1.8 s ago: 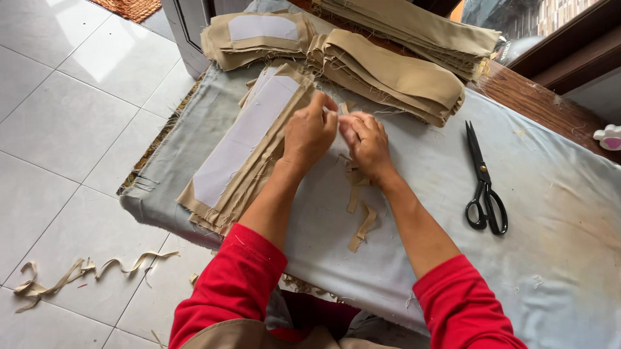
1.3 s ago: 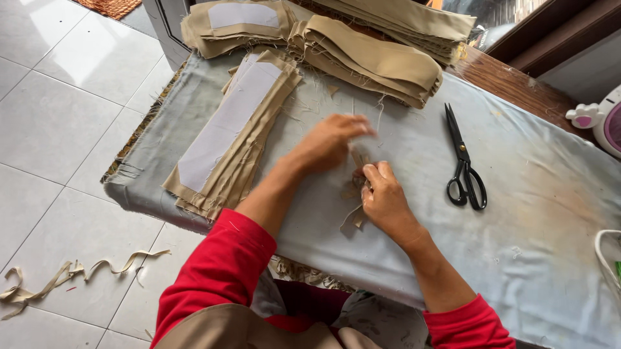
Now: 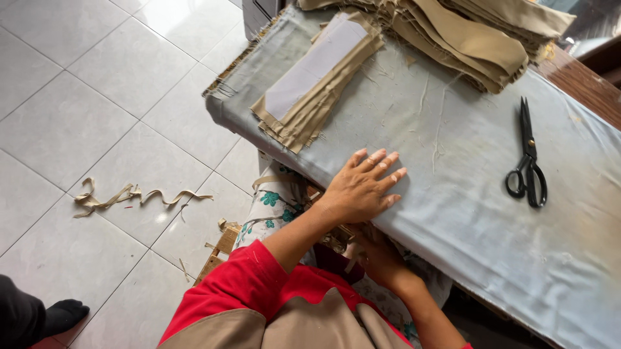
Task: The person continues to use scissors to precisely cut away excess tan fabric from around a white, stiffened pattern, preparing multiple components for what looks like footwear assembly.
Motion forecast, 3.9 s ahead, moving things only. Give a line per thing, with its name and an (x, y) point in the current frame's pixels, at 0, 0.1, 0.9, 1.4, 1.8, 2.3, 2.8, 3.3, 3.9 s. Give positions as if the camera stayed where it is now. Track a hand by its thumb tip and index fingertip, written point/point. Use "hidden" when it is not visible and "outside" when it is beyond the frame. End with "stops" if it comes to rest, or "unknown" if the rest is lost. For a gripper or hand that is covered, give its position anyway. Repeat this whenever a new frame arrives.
black tailor's scissors: (529, 155) (529, 155) (529, 155) (534, 154) (535, 157) (532, 153) (534, 152) (532, 150) (544, 138)
tan fabric piece with white stiffener: (316, 70) (316, 70) (316, 70) (324, 60) (318, 66) (317, 60) (334, 65) (332, 79) (317, 111)
left hand: (399, 203)/(406, 176) (400, 204)/(406, 175) (323, 91)/(296, 60) (316, 99)/(296, 70) (314, 98)/(291, 70) (298, 91)/(283, 68) (305, 102)/(299, 88) (304, 115)/(300, 104) (240, 143)/(261, 124)
right hand: (361, 262)/(350, 246) (353, 271)/(348, 245) (453, 209)/(449, 187) (529, 190)/(549, 185) (529, 188)/(546, 186) (524, 195)/(539, 191) (519, 194)/(539, 187) (518, 196)/(539, 188) (521, 177)/(542, 160)

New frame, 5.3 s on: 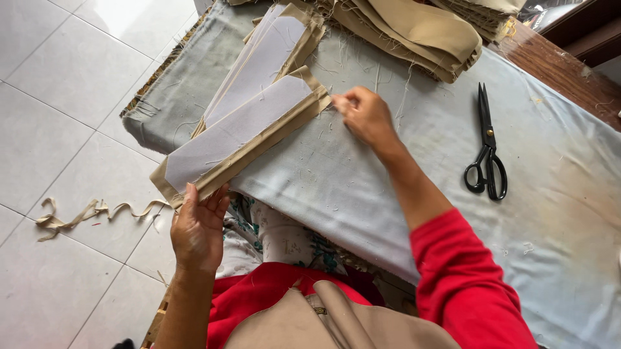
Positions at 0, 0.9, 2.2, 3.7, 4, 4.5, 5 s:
black tailor's scissors: (488, 143) (491, 138) (398, 209) (408, 97) (399, 104) (399, 113) (404, 107)
tan fabric piece with white stiffener: (243, 136) (274, 82) (315, 138) (322, 56) (315, 61) (315, 63) (317, 67)
left hand: (186, 193)/(204, 183) (290, 78)/(277, 74) (343, 136)/(352, 130) (367, 45)/(355, 36) (357, 52)/(345, 44) (357, 64)/(336, 49) (362, 67)/(345, 49)
right hand: (337, 107)/(338, 112) (477, 185)/(493, 176) (381, 272)/(364, 258) (395, 152)/(384, 168) (385, 156)/(384, 172) (382, 165)/(385, 181) (385, 161)/(388, 177)

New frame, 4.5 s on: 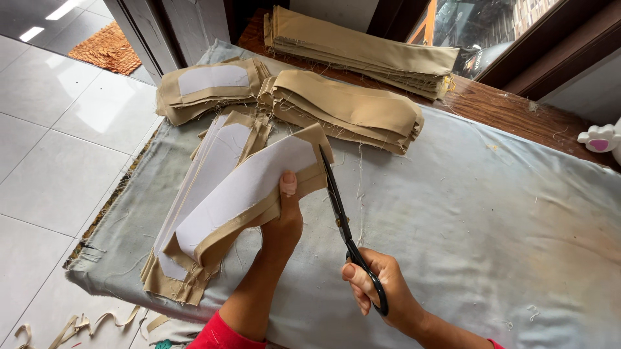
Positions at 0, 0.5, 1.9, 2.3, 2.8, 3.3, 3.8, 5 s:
black tailor's scissors: (343, 227) (346, 223) (348, 222) (350, 222) (352, 225) (373, 206) (423, 169) (342, 224)
tan fabric piece with white stiffener: (252, 186) (254, 192) (247, 189) (243, 186) (242, 188) (291, 227) (337, 243) (233, 183)
left hand: (293, 182)/(274, 165) (298, 184)/(281, 166) (290, 192)/(287, 181) (287, 191)/(285, 182) (290, 192)/(286, 181) (262, 217)/(266, 185) (262, 318)/(276, 292) (288, 176)/(286, 164)
right hand: (345, 272)/(353, 287) (345, 270)/(354, 282) (354, 273)/(361, 280) (354, 272)/(367, 281) (359, 271)/(369, 284) (369, 259)/(377, 265) (413, 221)/(416, 221) (352, 278)/(343, 275)

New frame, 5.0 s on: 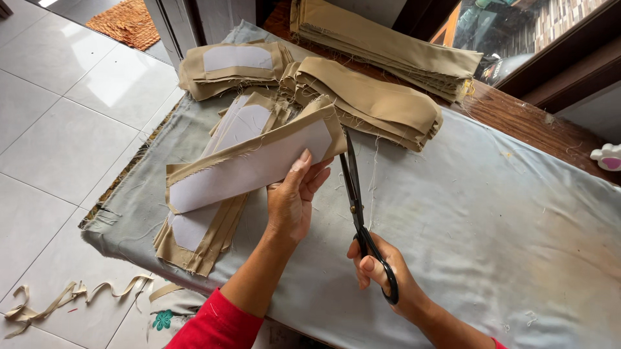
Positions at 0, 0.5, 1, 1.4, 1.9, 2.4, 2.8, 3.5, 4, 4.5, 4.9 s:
black tailor's scissors: (357, 213) (355, 211) (356, 213) (356, 213) (363, 210) (369, 206) (370, 204) (371, 208) (364, 212) (415, 183) (403, 183)
tan fabric piece with white stiffener: (254, 163) (257, 168) (257, 170) (257, 172) (264, 174) (271, 176) (276, 178) (274, 176) (260, 170) (306, 234) (306, 220)
left hand: (309, 161)/(306, 149) (314, 170)/(313, 156) (315, 170)/(313, 156) (315, 173)/(315, 157) (324, 178)/(325, 164) (332, 182)/(334, 171) (336, 185)/(339, 175) (333, 185)/(335, 173) (300, 173)/(306, 152) (377, 338)/(361, 327) (362, 218)/(361, 205)
right hand: (364, 266)/(352, 264) (362, 263)/(353, 263) (354, 259)/(359, 269) (356, 261)/(360, 270) (357, 256)/(364, 268) (366, 254)/(365, 262) (366, 250)/(368, 261) (363, 250)/(370, 266) (362, 266)/(352, 259) (392, 229)/(404, 245) (384, 238)/(389, 239)

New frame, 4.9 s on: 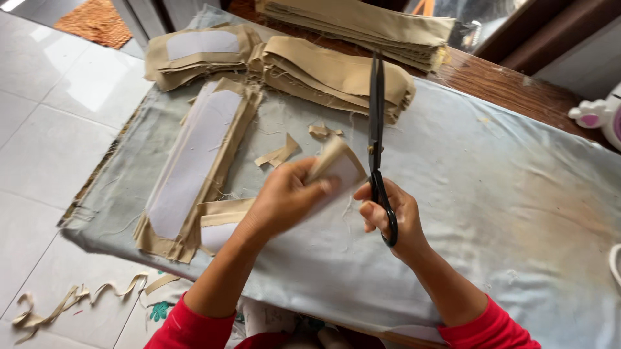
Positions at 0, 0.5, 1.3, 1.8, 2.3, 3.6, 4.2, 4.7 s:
black tailor's scissors: (376, 155) (334, 187) (326, 191) (328, 195) (336, 184) (366, 209) stops
tan fabric piece with white stiffener: (281, 199) (273, 194) (275, 205) (271, 209) (286, 198) (207, 170) (212, 172) (214, 172)
left hand: (335, 192)/(336, 180) (269, 133)/(278, 131) (278, 157)/(287, 160) (275, 159)/(285, 161) (267, 145)/(282, 141) (252, 166)/(251, 157) (255, 169)/(253, 162) (258, 168)/(259, 160)
right hand: (360, 210)/(366, 211) (341, 242)/(335, 234) (335, 246)/(334, 244) (337, 242)/(342, 249) (341, 237)/(336, 232) (404, 258)/(394, 251) (396, 258)/(391, 252) (393, 256)/(392, 252)

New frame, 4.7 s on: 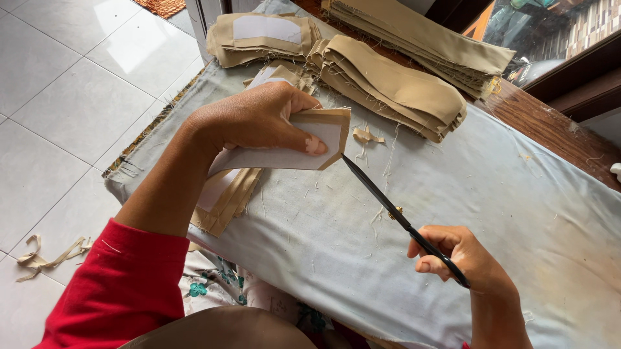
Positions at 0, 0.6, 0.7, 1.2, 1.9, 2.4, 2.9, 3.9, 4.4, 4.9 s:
black tailor's scissors: (400, 218) (401, 218) (401, 219) (510, 190) (505, 200) stops
tan fabric piece with white stiffener: (272, 153) (272, 154) (272, 155) (325, 189) (342, 193) (339, 200) (341, 226) (328, 237) (336, 237) (317, 201)
left hand: (316, 158)/(315, 150) (316, 158)/(318, 150) (317, 158)/(318, 150) (344, 115)/(337, 129) (306, 139)/(311, 134) (307, 164)/(318, 154) (344, 188)/(340, 180) (323, 194)/(319, 193) (320, 194)/(312, 190) (304, 184)/(276, 156)
right hand: (418, 271)/(417, 267) (417, 268)/(423, 270) (416, 267)/(424, 271) (490, 223)/(498, 235) (353, 165)/(353, 177) (342, 184)/(348, 197) (359, 170)/(358, 158) (349, 177)/(344, 186) (338, 202)/(344, 201) (333, 206)/(334, 197)

